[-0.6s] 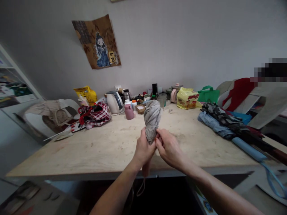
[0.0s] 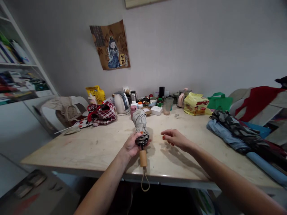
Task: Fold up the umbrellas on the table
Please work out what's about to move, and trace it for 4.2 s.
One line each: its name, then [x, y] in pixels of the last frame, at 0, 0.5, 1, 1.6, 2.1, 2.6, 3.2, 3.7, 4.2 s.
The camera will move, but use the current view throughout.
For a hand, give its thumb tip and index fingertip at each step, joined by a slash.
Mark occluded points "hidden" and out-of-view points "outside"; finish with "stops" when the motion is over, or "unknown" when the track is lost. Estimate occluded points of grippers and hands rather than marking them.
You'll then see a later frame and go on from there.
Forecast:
grey umbrella with wooden handle: [142, 132] [158, 120] [150, 124] [178, 125] [214, 134] stops
camouflage umbrella: [240, 130] [240, 130] [240, 130] [240, 130] [240, 130] [214, 131] [174, 133] [166, 133] [168, 132]
left hand: [142, 133]/[143, 133] [154, 123]/[150, 119] [147, 121]/[151, 122] [156, 131]/[153, 128] [161, 135]/[159, 134] [162, 136]/[160, 135] [159, 130]/[162, 131] [157, 128]/[154, 135] [151, 126]/[157, 124]
right hand: [163, 137]/[160, 135] [156, 136]/[158, 132] [157, 143]/[156, 140] [183, 134]/[182, 134] [227, 141]/[229, 136] unknown

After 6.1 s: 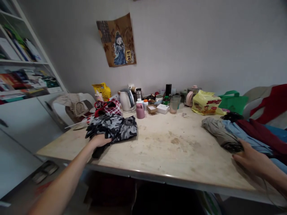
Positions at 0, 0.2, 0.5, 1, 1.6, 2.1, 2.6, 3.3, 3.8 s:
grey umbrella with wooden handle: [226, 139] [206, 136] [167, 132] [156, 137] [144, 139] [127, 133] stops
light blue umbrella: [251, 142] [251, 142] [251, 142] [251, 142] [251, 142] [251, 142] [251, 142] [214, 129] [186, 131]

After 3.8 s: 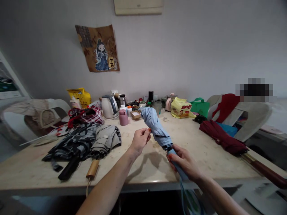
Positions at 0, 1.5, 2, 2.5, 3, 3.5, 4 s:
light blue umbrella: [160, 134] [116, 129] [117, 134] [118, 136] [120, 142] stops
maroon umbrella: [228, 141] [228, 141] [221, 134] [229, 139] [177, 138] [146, 129] [164, 127]
left hand: [152, 127]/[148, 137] [120, 137]/[118, 135] unknown
right hand: [168, 153]/[168, 153] [115, 153]/[117, 164] [218, 143]/[220, 136] [228, 152]/[225, 150] [180, 169]/[172, 148] [162, 163]/[159, 147] [163, 155]/[165, 159]

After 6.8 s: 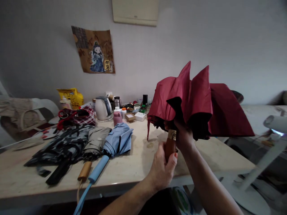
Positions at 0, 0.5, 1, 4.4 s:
left hand: [177, 153]/[172, 149] [174, 132]/[171, 141] [176, 136]/[174, 144] unknown

